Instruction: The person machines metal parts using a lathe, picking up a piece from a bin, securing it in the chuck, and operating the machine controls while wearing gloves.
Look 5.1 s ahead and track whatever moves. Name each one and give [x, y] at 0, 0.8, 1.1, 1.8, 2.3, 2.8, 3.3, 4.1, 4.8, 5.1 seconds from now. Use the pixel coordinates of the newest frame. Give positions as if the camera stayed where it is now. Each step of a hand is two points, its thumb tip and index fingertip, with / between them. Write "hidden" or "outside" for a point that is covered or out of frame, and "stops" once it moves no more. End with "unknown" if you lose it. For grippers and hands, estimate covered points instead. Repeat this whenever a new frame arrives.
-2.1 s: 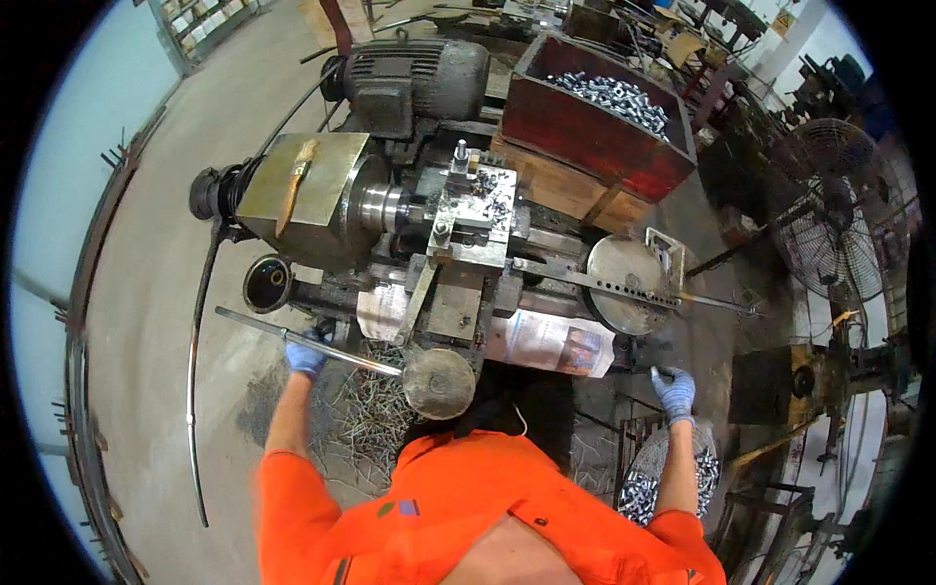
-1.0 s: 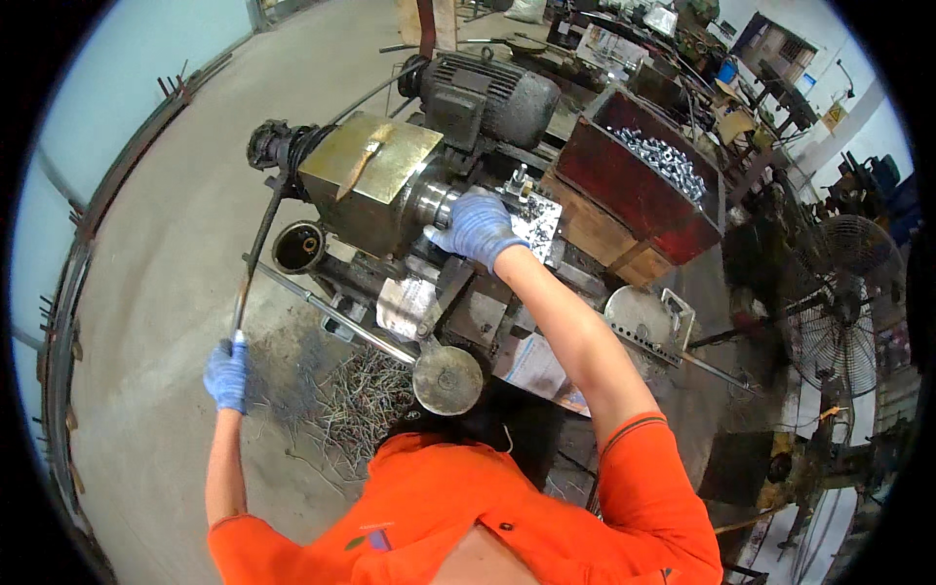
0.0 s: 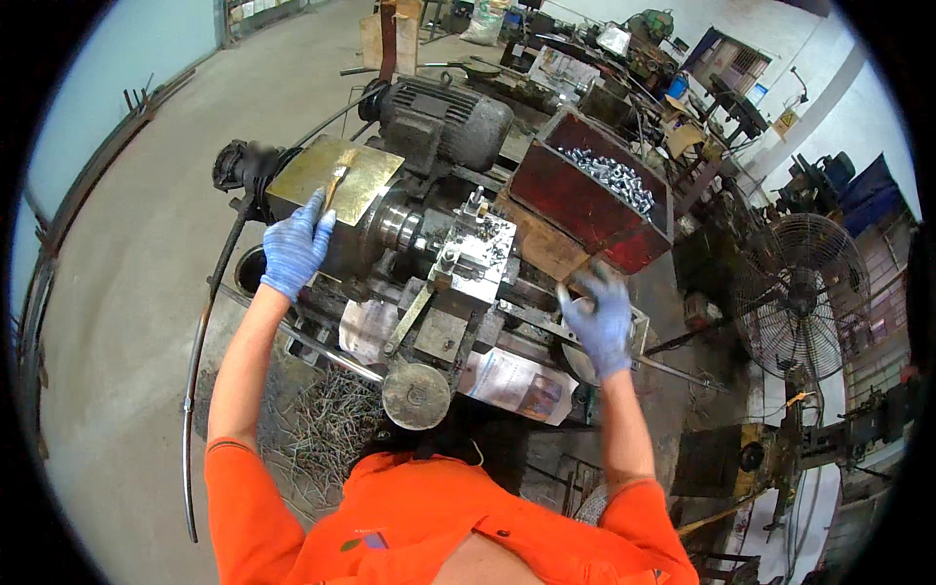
wooden-handled brush: [335, 181] [395, 264] [342, 182] stops
small metal sleeve: [581, 284] [586, 393] [612, 412] hidden hidden hidden hidden hidden hidden hidden
small metal sleeve: hidden hidden hidden hidden hidden [615, 507] [636, 501] [517, 363] [436, 265] [430, 237]
left hand: [328, 216]/[317, 191] [383, 271]/[382, 263] [324, 209]/[325, 190] [315, 299]/[307, 303] [315, 299]/[306, 308] [309, 298]/[299, 308] [319, 285]/[318, 277] [516, 355]/[502, 372] [301, 301]/[297, 285] [180, 364]/[171, 355]
right hand: [563, 295]/[581, 278] [576, 388]/[583, 386] [603, 402]/[612, 403] [621, 519]/[627, 528] [623, 501]/[628, 512] [615, 500]/[620, 508] [630, 496]/[629, 499] [501, 401]/[508, 374] [419, 287]/[436, 266] [414, 262]/[437, 246]

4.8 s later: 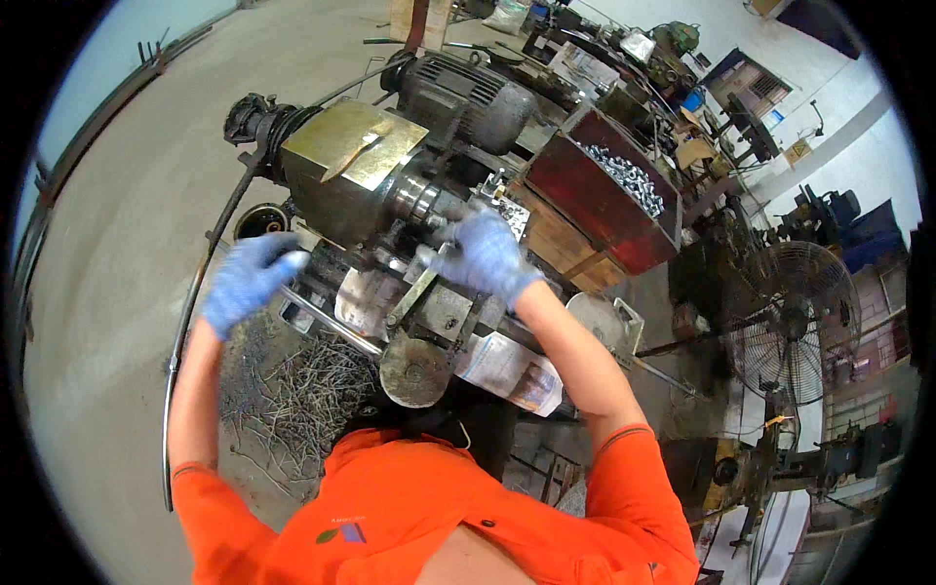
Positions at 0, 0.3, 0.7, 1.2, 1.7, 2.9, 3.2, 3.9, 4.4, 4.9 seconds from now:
long steel chuck clamping lever: [183, 325] [183, 325] [188, 299] [155, 255] [166, 284] stops
steel cross-slide lever with round hub: [310, 310] [310, 310] [310, 310] [310, 310] [310, 310] [290, 297] stops
steel carriage feed lever with disc: [655, 373] [655, 373] [655, 373] [655, 373] [655, 373] [633, 435] [621, 451] stops
lathe slide with shiny tool block: [493, 228] [493, 228] [493, 228] [493, 228] [493, 228] [478, 230] stops
small metal sleeve: [445, 238] [439, 211] [431, 205] [440, 211] stops
left hand: [303, 261]/[299, 244] [167, 319]/[158, 310] [190, 343]/[179, 349] [130, 296]/[130, 292] [288, 320]/[281, 317] [249, 247]/[252, 259] stops
right hand: [426, 258]/[444, 240] [421, 234]/[445, 221] [408, 230]/[431, 214] [414, 233]/[448, 232] [547, 249]/[558, 246] [645, 492]/[652, 496] [620, 518]/[628, 527] [617, 521]/[627, 530] [617, 524]/[625, 532] [613, 528]/[623, 533]

